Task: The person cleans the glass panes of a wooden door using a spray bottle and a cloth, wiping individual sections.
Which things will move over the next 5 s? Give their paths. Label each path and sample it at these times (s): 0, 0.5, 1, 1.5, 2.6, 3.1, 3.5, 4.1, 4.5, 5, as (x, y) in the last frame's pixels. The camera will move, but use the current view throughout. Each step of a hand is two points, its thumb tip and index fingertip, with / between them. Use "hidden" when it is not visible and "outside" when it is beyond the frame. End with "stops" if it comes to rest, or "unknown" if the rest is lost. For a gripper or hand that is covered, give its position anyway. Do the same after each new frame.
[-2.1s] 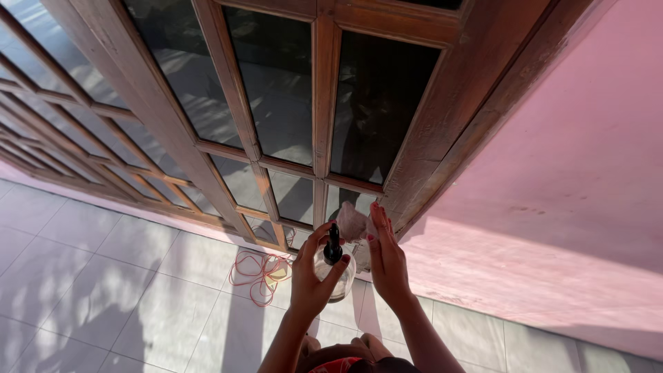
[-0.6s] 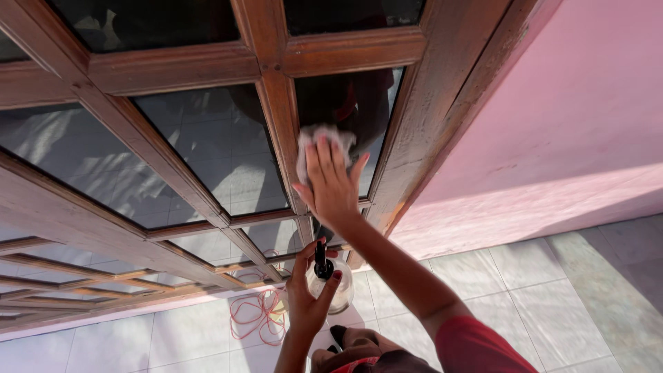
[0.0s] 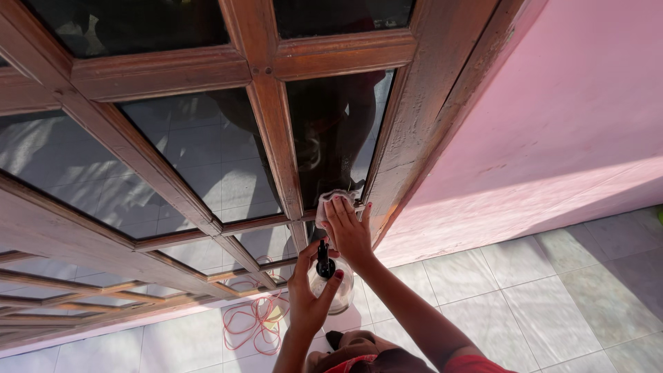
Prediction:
pale pink cloth: (336, 207) (352, 143) (361, 130) (315, 161) (344, 205) (361, 95) (318, 171) (353, 174) (316, 116) (319, 184)
right hand: (321, 220)/(325, 199) (327, 167)/(341, 139) (334, 156)/(354, 127) (301, 185)/(300, 162) (329, 216)/(333, 200) (325, 134)/(349, 95) (295, 196)/(304, 167) (334, 189)/(351, 164) (289, 153)/(304, 117) (307, 204)/(308, 184)

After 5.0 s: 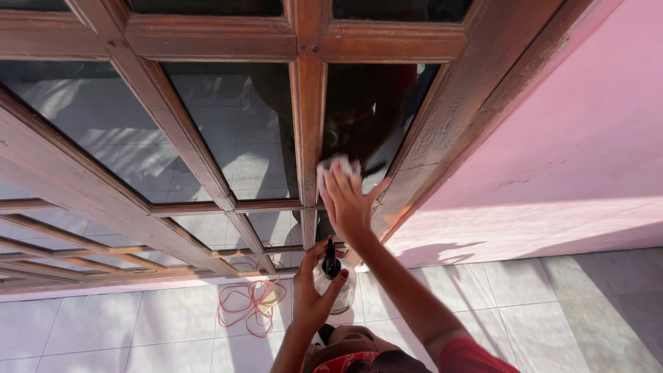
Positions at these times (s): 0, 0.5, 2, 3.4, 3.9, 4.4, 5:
clear spray bottle with black nozzle: (334, 280) (337, 283) (310, 276) (222, 303) (226, 285) (233, 276) (240, 269)
pale pink cloth: (338, 174) (386, 138) (334, 175) (253, 122) (299, 171) (274, 178) (254, 97)
left hand: (345, 272)/(330, 240) (348, 275)/(334, 244) (319, 266)/(299, 240) (236, 294)/(226, 259) (240, 277)/(231, 242) (245, 271)/(239, 236) (253, 263)/(246, 228)
right hand: (323, 193)/(327, 173) (363, 159)/(378, 134) (318, 186)/(325, 171) (213, 166)/(243, 122) (266, 189)/(302, 159) (242, 207)/(265, 174) (209, 148)/(245, 91)

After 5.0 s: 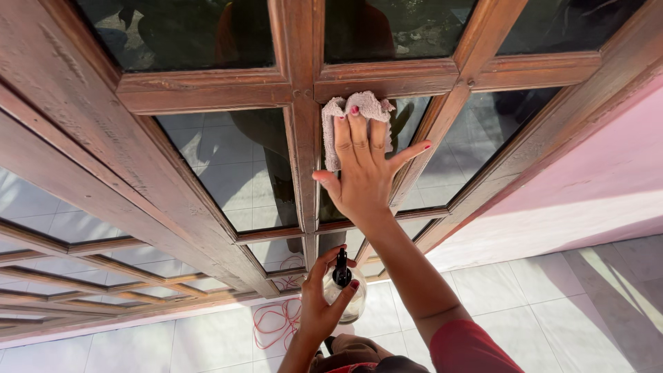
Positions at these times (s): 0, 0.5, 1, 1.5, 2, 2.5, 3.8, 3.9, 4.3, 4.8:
clear spray bottle with black nozzle: (343, 289) (346, 283) (344, 286) (339, 287) (353, 286) (354, 281) (343, 294) (344, 293) (354, 290) (355, 286)
pale pink cloth: (355, 122) (370, 209) (379, 131) (336, 228) (439, 169) (394, 220) (337, 206) (343, 166) (401, 122) (361, 230)
left hand: (355, 282)/(342, 248) (357, 277)/(344, 244) (356, 280)/(343, 247) (351, 283)/(337, 248) (367, 283)/(354, 248) (367, 276)/(355, 242) (354, 289)/(342, 252) (357, 289)/(343, 253) (367, 286)/(354, 249) (367, 283)/(354, 247)
right hand: (314, 174)/(343, 118) (340, 226)/(364, 210) (335, 167)/(366, 128) (329, 241)/(328, 228) (402, 176)/(420, 165) (382, 233)/(386, 218) (318, 223)/(328, 204) (315, 197)/(331, 169) (357, 150)/(391, 114) (352, 241)/(359, 226)

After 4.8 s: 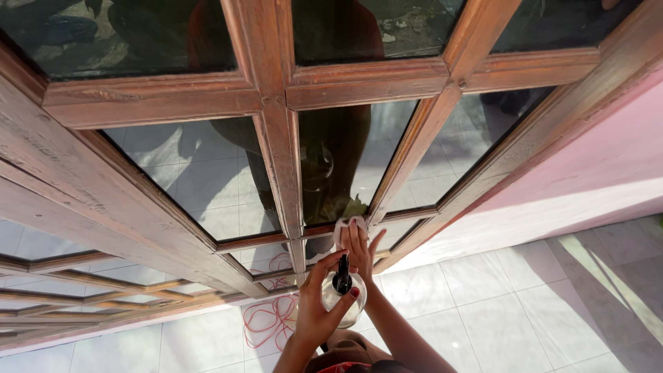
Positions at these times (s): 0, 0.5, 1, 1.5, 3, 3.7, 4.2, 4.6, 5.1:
clear spray bottle with black nozzle: (343, 293) (335, 295) (332, 295) (341, 298) (343, 297) (345, 293) (289, 286) (254, 292) (233, 330)
pale pink cloth: (350, 228) (348, 133) (324, 233) (384, 118) (357, 225) (344, 226) (324, 214) (344, 144) (332, 185)
left hand: (356, 289)/(342, 252) (349, 290)/(334, 252) (344, 292)/(329, 252) (355, 295)/(338, 255) (358, 296)/(342, 256) (359, 289)/(338, 253) (304, 284)/(282, 248) (271, 285)/(250, 250) (250, 324)/(235, 284)
right hand: (341, 240)/(348, 224) (327, 169)/(347, 133) (312, 250)/(316, 224) (357, 152)/(372, 118) (357, 241)/(350, 232) (338, 239)/(336, 223) (316, 225)/(314, 211) (320, 181)/(335, 149) (308, 220)/(311, 187)

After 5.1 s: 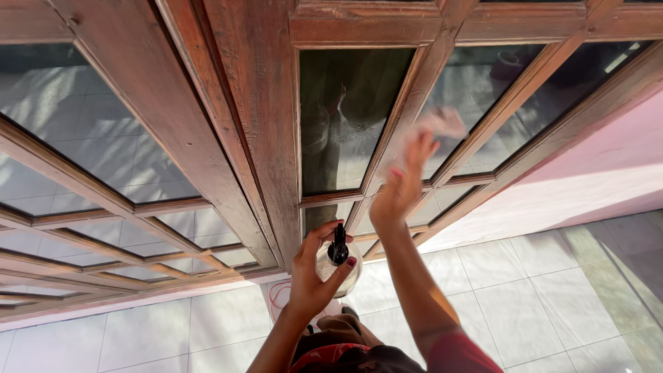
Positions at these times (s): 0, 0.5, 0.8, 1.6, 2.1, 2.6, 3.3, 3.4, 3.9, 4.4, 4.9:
clear spray bottle with black nozzle: (338, 263) (323, 262) (328, 250) (320, 244) (332, 248) (335, 244) (334, 255) stops
pale pink cloth: (430, 135) (349, 182) (363, 135) (318, 199) (333, 86) (354, 172) (350, 88) (321, 101) (325, 206) (365, 137) (320, 101)
left hand: (352, 259)/(338, 224) (336, 255)/(321, 222) (342, 244)/(326, 209) (333, 244)/(317, 206) (345, 246)/(332, 209) (348, 243)/(337, 206) (348, 255)/(337, 213) (344, 254)/(332, 213) stops
right hand: (405, 167)/(405, 139) (325, 195)/(343, 173) (331, 162)/(357, 132) (312, 215)/(310, 198) (298, 122)/(320, 82) (327, 186)/(349, 171) (305, 125)/(345, 80) (288, 146)/(315, 102) (310, 225)/(322, 201) (337, 160)/(364, 133) (283, 146)/(312, 101)

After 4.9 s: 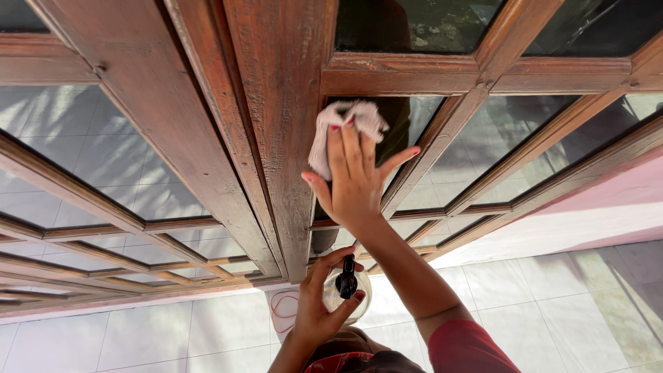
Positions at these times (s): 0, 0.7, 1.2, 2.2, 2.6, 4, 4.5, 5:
pale pink cloth: (345, 132) (392, 170) (365, 209) (323, 226) (343, 139) (336, 154) (328, 208) (391, 149)
right hand: (304, 174)/(337, 130) (359, 190)/(385, 168) (345, 222)/(361, 205) (318, 246)/(321, 226) (315, 174)/(335, 141) (316, 182)/(331, 156) (325, 221)/(325, 203) (357, 170)/(385, 145)

